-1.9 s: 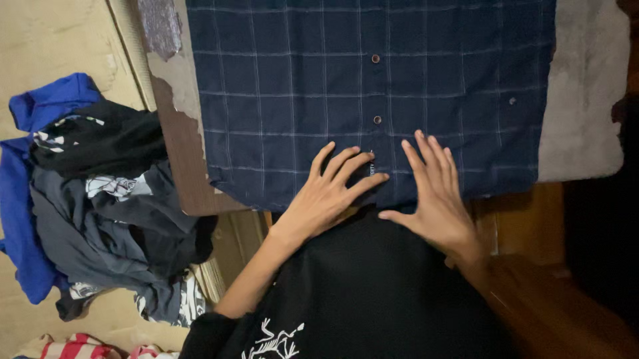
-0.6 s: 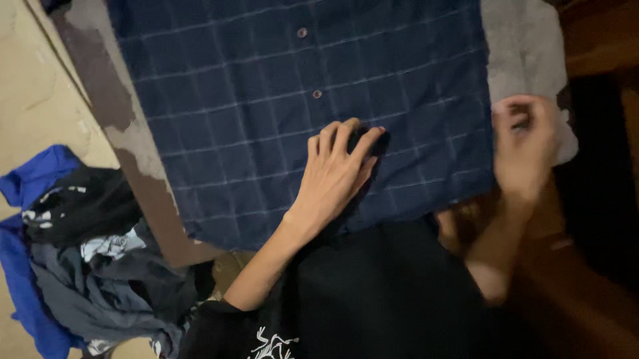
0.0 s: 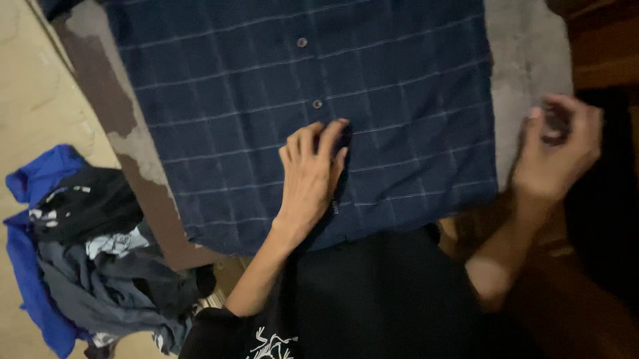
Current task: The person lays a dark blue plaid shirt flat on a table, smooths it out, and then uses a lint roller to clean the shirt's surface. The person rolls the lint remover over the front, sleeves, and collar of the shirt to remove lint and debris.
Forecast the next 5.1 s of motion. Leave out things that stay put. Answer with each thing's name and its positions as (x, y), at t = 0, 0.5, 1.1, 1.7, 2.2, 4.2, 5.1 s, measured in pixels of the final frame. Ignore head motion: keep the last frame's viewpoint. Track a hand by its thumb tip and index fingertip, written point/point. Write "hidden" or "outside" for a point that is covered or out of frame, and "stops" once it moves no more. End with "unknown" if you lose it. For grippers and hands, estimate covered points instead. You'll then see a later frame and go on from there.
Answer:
left hand: (348, 153)/(342, 127) (334, 183)/(325, 171) (181, 188)/(161, 171) (192, 208)/(140, 179) (279, 150)/(260, 113) (346, 93)/(328, 40) outside
right hand: (538, 121)/(546, 111) (355, 150)/(350, 138) (295, 176)/(290, 159) (297, 184)/(294, 164) (309, 191)/(303, 171) outside outside

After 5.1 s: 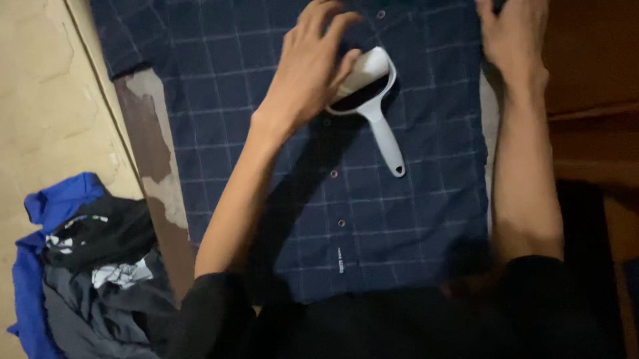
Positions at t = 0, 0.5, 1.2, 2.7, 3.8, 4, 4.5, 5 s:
white lint roller: (371, 102) (371, 102) (371, 102) outside outside outside outside outside
left hand: (356, 55)/(354, 19) outside outside outside outside outside stops
right hand: outside outside (372, 136)/(381, 93) outside outside outside outside outside

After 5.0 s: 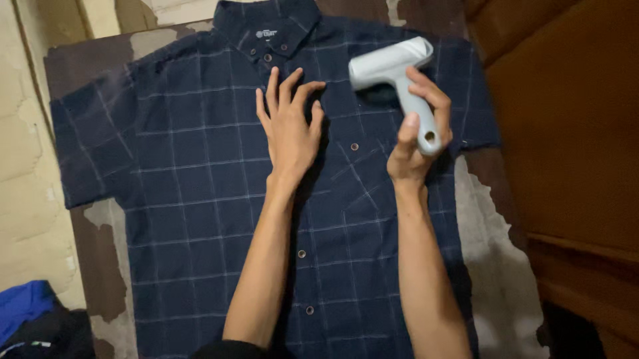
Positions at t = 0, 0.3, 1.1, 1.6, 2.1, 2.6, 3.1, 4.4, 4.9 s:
white lint roller: (399, 79) (392, 69) (391, 77) (388, 62) (377, 87) (385, 73) (389, 75) (376, 55) (396, 53)
right hand: (403, 114)/(408, 88) (394, 105)/(399, 79) (383, 106)/(389, 93) (376, 98)/(398, 67) (375, 109)/(388, 87) (382, 109)/(392, 82) (391, 107)/(398, 79) (371, 98)/(395, 66) (391, 97)/(406, 71)

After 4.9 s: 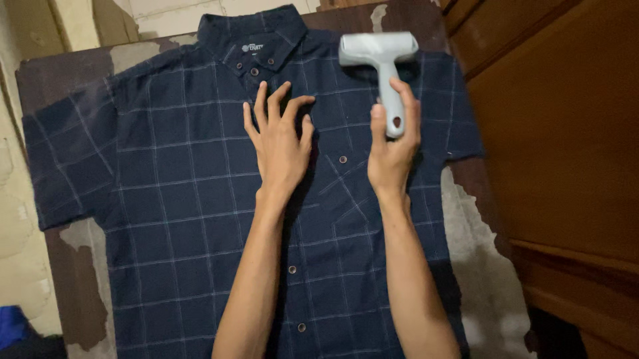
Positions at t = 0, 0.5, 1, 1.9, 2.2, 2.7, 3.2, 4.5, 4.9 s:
white lint roller: (383, 65) (370, 57) (375, 70) (378, 68) (387, 103) (386, 109) (378, 94) (377, 98) (391, 150)
left hand: (309, 117)/(311, 101) (308, 120)/(310, 103) (309, 120)/(311, 104) (318, 122)/(319, 96) (335, 123)/(328, 94) (327, 122)/(326, 93) (327, 121)/(326, 92) (320, 120)/(321, 86) (321, 121)/(321, 86)
right hand: (379, 108)/(393, 83) (371, 107)/(388, 79) (374, 111)/(392, 85) (368, 111)/(384, 81) (406, 126)/(397, 112) (410, 131)/(398, 119) (396, 126)/(388, 114) (373, 127)/(372, 106) (396, 175)/(389, 158)

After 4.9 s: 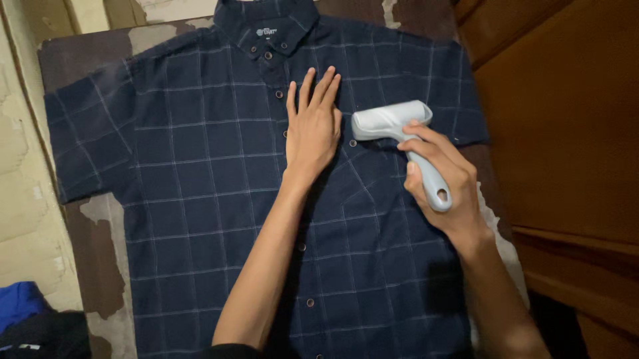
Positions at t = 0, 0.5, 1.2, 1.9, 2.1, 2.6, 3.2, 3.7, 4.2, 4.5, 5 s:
white lint roller: (403, 136) (397, 100) (395, 89) (417, 86) (423, 110) (413, 134) (399, 117) (391, 83) (402, 117) (387, 86) (393, 103)
left hand: (334, 109)/(335, 74) (336, 105)/(338, 75) (342, 105)/(339, 88) (349, 116)/(344, 102) (347, 117)/(348, 106) (347, 119)/(345, 98) (332, 114)/(332, 77) (332, 113)/(332, 76) (333, 113)/(335, 79) (325, 105)/(328, 81) (296, 196)/(302, 183)
right hand: (408, 160)/(401, 143) (397, 133)/(392, 114) (395, 113)/(390, 97) (427, 94)/(420, 91) (436, 119)/(428, 119) (420, 153)/(413, 154) (401, 136)/(395, 137) (391, 104)/(385, 103) (404, 133)/(399, 133) (391, 96)/(386, 98) (392, 114)/(388, 114)

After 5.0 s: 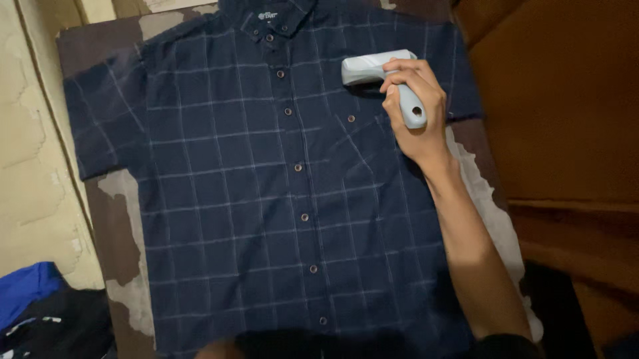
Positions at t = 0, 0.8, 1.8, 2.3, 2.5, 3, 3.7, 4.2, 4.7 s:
white lint roller: (389, 78) (395, 98) (393, 46) outside outside (394, 56) (378, 11) (393, 74) (405, 95)
left hand: (298, 159)/(303, 146) (320, 148)/(327, 132) (309, 79)/(312, 53) (338, 46)/(330, 11) (337, 45)/(325, 10) (327, 42)/(316, 8) (327, 43)/(316, 9) (326, 45)/(315, 11) (332, 46)/(321, 11)
right hand: (388, 89)/(385, 90) (389, 111)/(387, 109) (388, 63)/(387, 63) (375, 6)/(375, 14) outside/(376, 6) (394, 73)/(391, 76) (375, 25)/(374, 31) (393, 97)/(390, 101) (412, 113)/(406, 117)

